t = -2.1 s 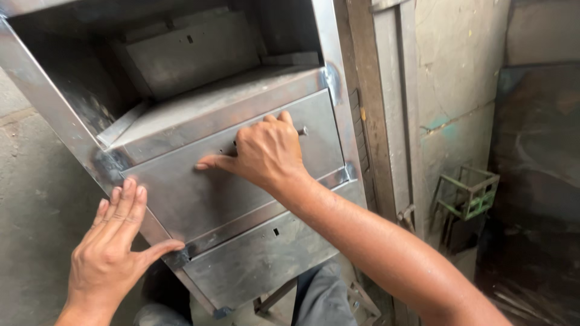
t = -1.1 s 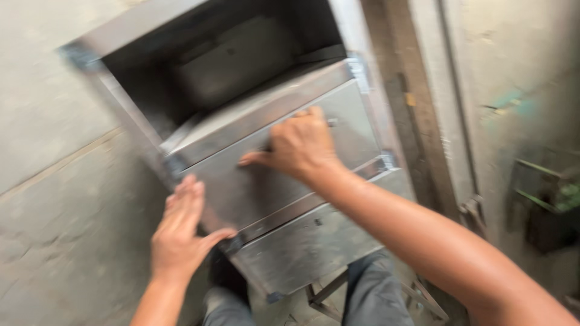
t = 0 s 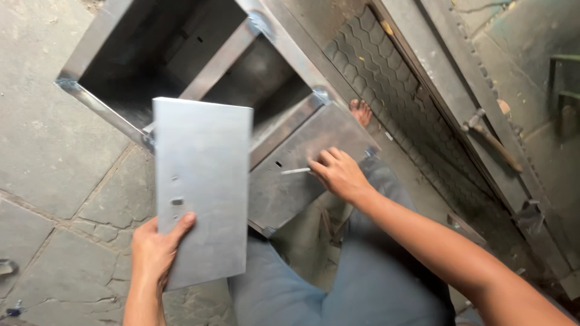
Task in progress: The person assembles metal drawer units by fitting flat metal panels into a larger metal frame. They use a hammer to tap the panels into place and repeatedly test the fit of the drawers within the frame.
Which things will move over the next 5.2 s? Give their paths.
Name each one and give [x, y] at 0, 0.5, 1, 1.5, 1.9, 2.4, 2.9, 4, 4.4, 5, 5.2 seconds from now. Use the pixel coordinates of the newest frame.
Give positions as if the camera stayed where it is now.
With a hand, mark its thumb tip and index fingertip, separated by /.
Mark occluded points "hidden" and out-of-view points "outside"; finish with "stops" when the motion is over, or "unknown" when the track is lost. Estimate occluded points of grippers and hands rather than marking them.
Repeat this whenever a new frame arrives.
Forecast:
flat metal drawer panel with folded edges: [203, 190] [217, 283] [310, 309] [388, 309] outside outside outside outside outside outside outside
thin pointed steel punch: [301, 170] [301, 169] [312, 175] [324, 182] [334, 188] [334, 188] hidden hidden hidden hidden hidden
left hand: [190, 217]/[185, 221] outside/[197, 322] outside outside outside outside outside outside outside outside outside
right hand: [312, 176]/[310, 166] [313, 186]/[311, 164] outside/[403, 291] [474, 302]/[441, 290] outside outside outside outside outside outside outside

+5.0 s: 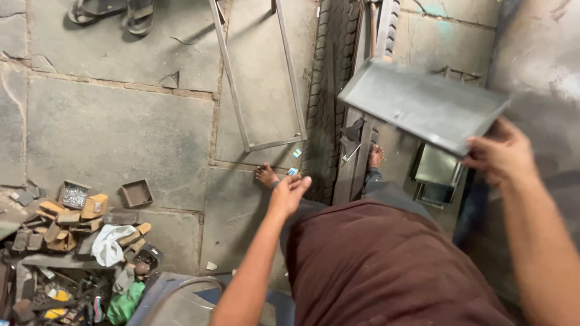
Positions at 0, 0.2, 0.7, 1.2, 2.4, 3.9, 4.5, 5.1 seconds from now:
flat metal drawer panel with folded edges: [424, 107] [391, 115] [305, 145] [282, 109] [324, 107] [330, 109] stops
wide flared steel chisel: [352, 135] [352, 135] [352, 135] [353, 126] [390, 136] [361, 117] stops
large ball-peen hammer: hidden hidden hidden hidden hidden [380, 106] [365, 107] [406, 123]
small wooden-handled hammer: [372, 30] [372, 30] [372, 30] hidden hidden hidden [383, 126] [383, 126]
left hand: [307, 180]/[297, 177] [333, 163]/[326, 174] [311, 146]/[306, 146] [290, 115]/[284, 119] [327, 114]/[312, 129] [364, 118]/[358, 113] [361, 121]/[355, 116] [366, 120]/[360, 114]
right hand: [473, 143]/[497, 118] [441, 137]/[452, 114] [371, 144]/[376, 124] [355, 118]/[362, 114] [396, 124]/[399, 114] unknown

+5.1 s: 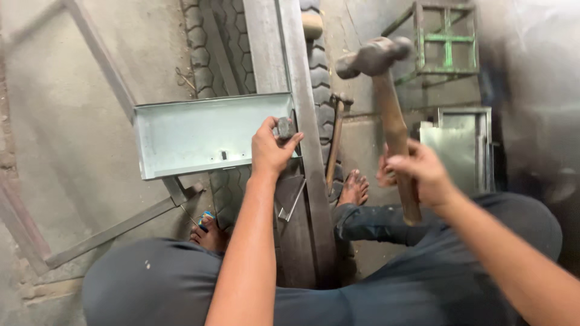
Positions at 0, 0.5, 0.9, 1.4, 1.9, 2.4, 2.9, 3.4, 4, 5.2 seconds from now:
flat metal drawer panel with folded edges: [216, 135] [216, 135] [216, 135] [216, 135] [216, 135] [216, 135] [185, 91] [257, 103] [240, 121] [175, 86]
wide flared steel chisel: [287, 129] [287, 129] [287, 131] [283, 117] [276, 128] [297, 263] [290, 260] stops
large ball-peen hammer: [390, 113] [322, 123] [319, 128] [303, 102] [351, 149] [325, 156] [387, 153] [321, 161] [311, 153] [327, 164]
left hand: [303, 134]/[286, 127] [303, 132]/[285, 120] [302, 132]/[287, 123] [299, 116]/[283, 108] [277, 121]/[272, 117] [292, 237]/[270, 226] [208, 106]/[187, 119] [261, 134]/[229, 128] [239, 126]/[224, 123] [197, 102]/[167, 89]
right hand: [385, 151]/[381, 156] [335, 141]/[346, 149] [329, 147]/[347, 154] [327, 121]/[341, 132] [344, 151]/[346, 158] [321, 155]/[324, 157] [391, 162]/[373, 170] [324, 170]/[319, 178] [311, 156]/[314, 168] [324, 173]/[335, 164]

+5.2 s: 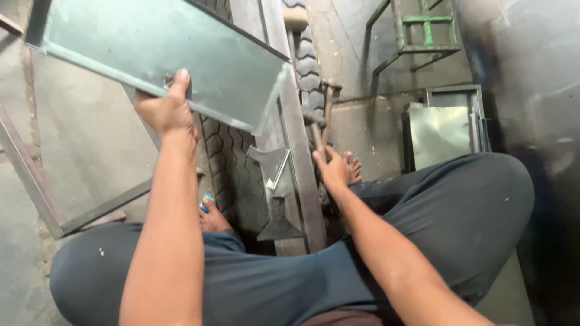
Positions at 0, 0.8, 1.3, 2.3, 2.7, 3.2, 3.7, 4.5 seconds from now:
flat metal drawer panel with folded edges: [163, 54] [236, 115] [198, 103] hidden hidden hidden hidden hidden
left hand: [186, 73]/[161, 64] [197, 111]/[218, 113] [176, 117]/[168, 116] unknown
right hand: [317, 154]/[327, 146] [307, 81]/[279, 50] [290, 82]/[278, 85] unknown

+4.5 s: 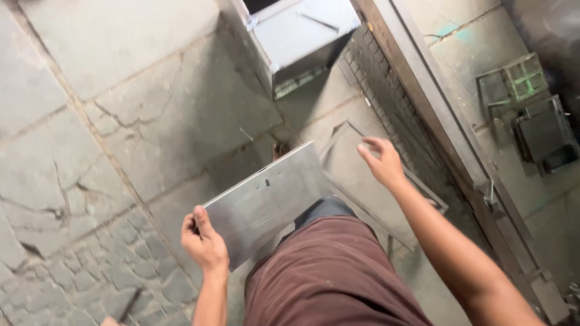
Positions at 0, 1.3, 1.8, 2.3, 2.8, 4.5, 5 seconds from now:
flat metal drawer panel with folded edges: [265, 204] [246, 0] outside outside outside outside outside
thin pointed steel punch: [318, 21] [302, 0] outside outside outside hidden hidden
left hand: [199, 209]/[209, 223] outside/[196, 15] outside outside outside [252, 19]/outside [251, 17]/outside
right hand: [360, 150]/[365, 141] [315, 25]/[320, 17] outside outside outside unknown

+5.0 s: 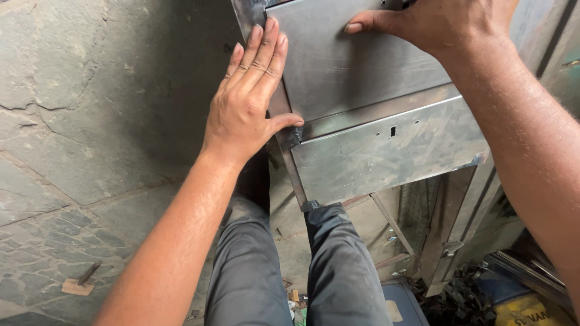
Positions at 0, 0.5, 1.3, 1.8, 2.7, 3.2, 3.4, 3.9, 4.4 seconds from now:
flat metal drawer panel with folded edges: [390, 50] [395, 54] [386, 36] [399, 31] [404, 25] [407, 25] [404, 29] [405, 23] [405, 24]
left hand: [300, 124]/[287, 37] [299, 126]/[285, 37] [302, 120]/[278, 40] [294, 120]/[272, 45] [288, 119]/[273, 41] [293, 115]/[274, 40] [295, 118]/[274, 42] [297, 119]/[273, 39] [300, 121]/[279, 36]
right hand: [376, 30]/[421, 7] [366, 29]/outside [347, 45]/[418, 11] [343, 47]/[406, 14] [339, 46]/[408, 14] [344, 43]/[408, 14] [344, 42]/[406, 14] [344, 41]/[413, 15] [346, 37]/[421, 12]

